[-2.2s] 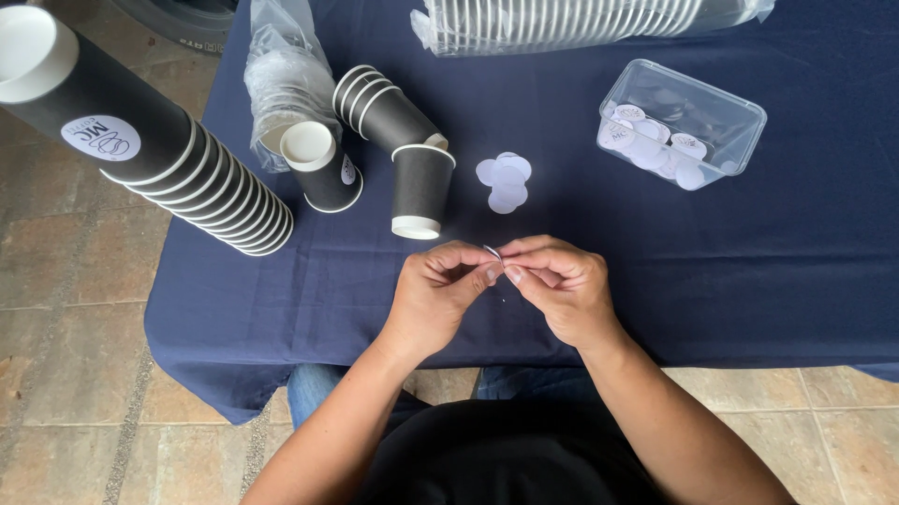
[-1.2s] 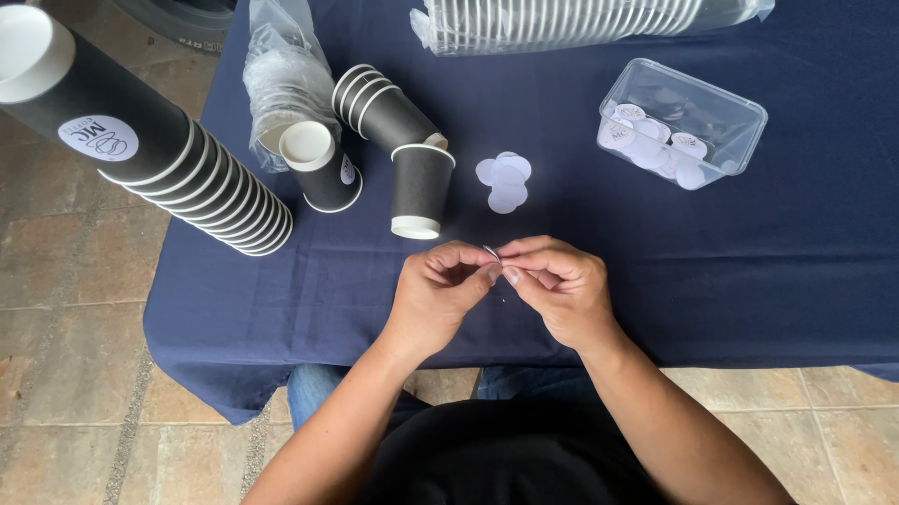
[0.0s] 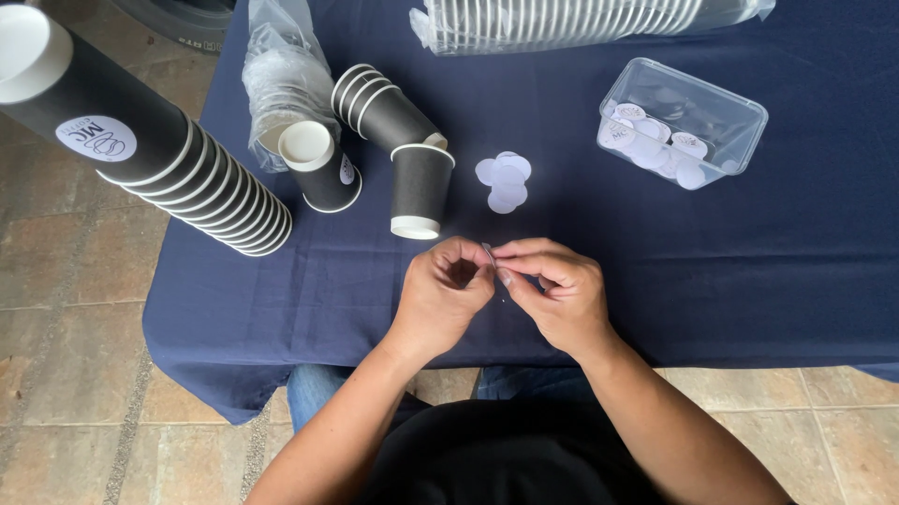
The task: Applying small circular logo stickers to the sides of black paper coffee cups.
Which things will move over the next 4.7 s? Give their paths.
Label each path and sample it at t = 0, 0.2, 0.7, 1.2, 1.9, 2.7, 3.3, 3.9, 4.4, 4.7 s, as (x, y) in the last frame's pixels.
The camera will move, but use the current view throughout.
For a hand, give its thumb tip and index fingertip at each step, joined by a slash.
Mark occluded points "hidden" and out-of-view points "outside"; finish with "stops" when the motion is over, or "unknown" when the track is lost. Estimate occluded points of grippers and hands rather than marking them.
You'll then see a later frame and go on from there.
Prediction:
round white logo sticker: (489, 254) (490, 255) (493, 255) (495, 255) (493, 255) (478, 264) (465, 256) (476, 247) (520, 212) (539, 196)
round white sticker backing paper: hidden hidden hidden hidden hidden (482, 265) (508, 204) (503, 197) stops
left hand: (491, 271)/(495, 268) (490, 271)/(494, 269) (493, 273)/(497, 269) (500, 271)/(499, 266) (497, 271)/(496, 268) (474, 276)/(476, 277) (457, 269)/(459, 271) (466, 254)/(470, 257) (452, 207)/(391, 163) (435, 197)/(408, 175)
right hand: (494, 270)/(493, 263) (497, 271)/(496, 264) (500, 272)/(499, 263) (506, 268)/(502, 264) (500, 276)/(500, 263) (499, 267)/(496, 267) (528, 201)/(521, 200) (500, 244)/(497, 251) (535, 227)/(537, 225) (554, 212)/(551, 211)

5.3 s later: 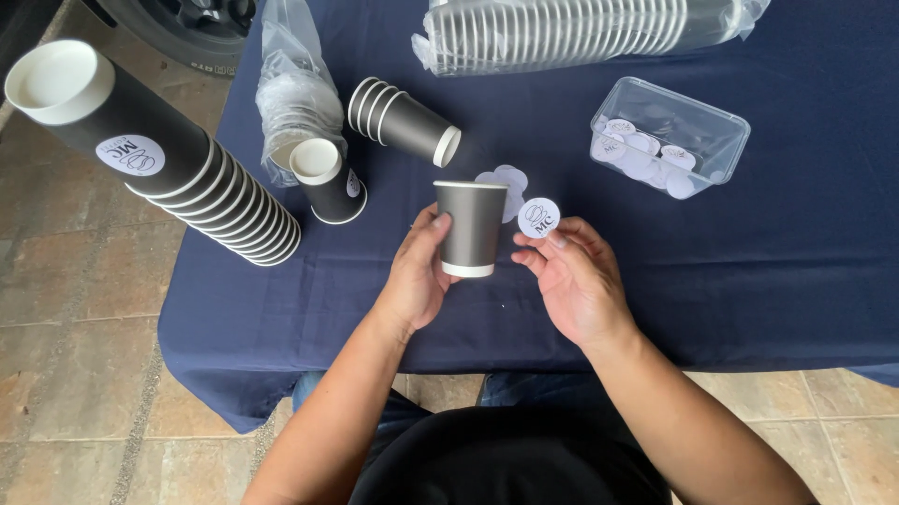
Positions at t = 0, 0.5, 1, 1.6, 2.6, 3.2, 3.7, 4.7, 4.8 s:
round white logo sticker: (538, 217) (540, 218) (527, 220) (513, 231) (552, 209) (517, 248) (494, 258) stops
black paper cup: (469, 229) (461, 224) (452, 239) (456, 255) (483, 249) (473, 244) (483, 247) stops
left hand: (443, 214)/(463, 205) (437, 212)/(460, 208) (424, 214)/(463, 215) (419, 219)/(477, 224) (462, 231)/(483, 228) (443, 225)/(482, 226) (458, 220)/(486, 227) (469, 214)/(469, 225) (471, 211)/(462, 225)
right hand: (552, 236)/(546, 228) (553, 240)/(546, 232) (538, 240)/(536, 239) (516, 241)/(517, 244) (570, 234)/(568, 217) (540, 252)/(531, 244) (511, 257)/(507, 256) (503, 254)/(502, 252) (504, 253)/(503, 252)

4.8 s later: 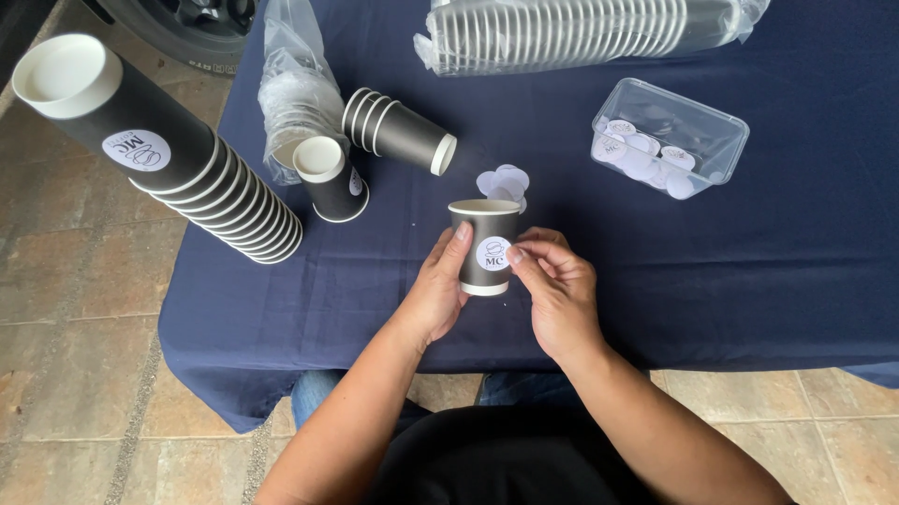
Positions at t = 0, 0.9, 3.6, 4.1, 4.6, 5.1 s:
round white logo sticker: (493, 254) (494, 261) hidden (130, 121) stops
black paper cup: (483, 245) (491, 249) (105, 81) stops
black paper cup: (414, 139) (414, 139) (414, 139) (419, 138) (444, 139) (506, 137)
short stack of black paper cups: (368, 119) (368, 119) (368, 119) (382, 114) (403, 127) (410, 124)
round white logo sticker: hidden hidden (624, 130) (545, 197) (543, 202) (541, 207)
left hand: (475, 209)/(464, 224) (492, 239)/(488, 241) unknown
right hand: (507, 252)/(505, 251) (502, 244)/(532, 206) (634, 115)/(629, 122) (551, 178)/(543, 181) (455, 179)/(473, 113) (521, 180)/(532, 119)

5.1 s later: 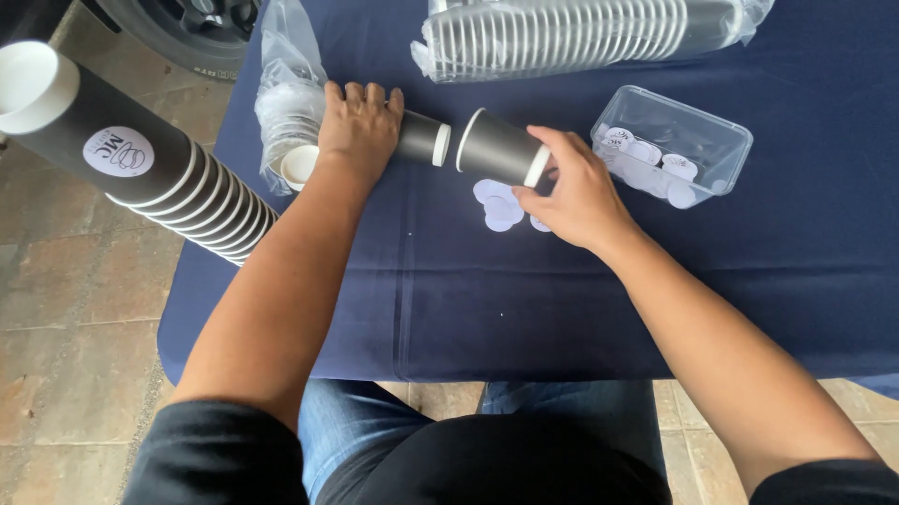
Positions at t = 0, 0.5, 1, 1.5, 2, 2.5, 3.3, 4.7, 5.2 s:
black paper cup: (503, 150) (488, 173) (436, 182) stops
round white logo sticker: (539, 223) (539, 223) (544, 216) (498, 264) (491, 271) stops
left hand: (377, 130)/(390, 100) (517, 181)/(454, 133) (456, 214)/(389, 142) (489, 274)/(495, 270) (481, 269)/(487, 268) (494, 278)/(487, 274) (498, 286)/(497, 281) stops
right hand: (518, 194)/(529, 132) (504, 229)/(511, 178) (550, 220)/(550, 208) (506, 267)/(509, 253) (503, 282)/(501, 269) (501, 279)/(498, 274) (493, 287)/(492, 275) stops

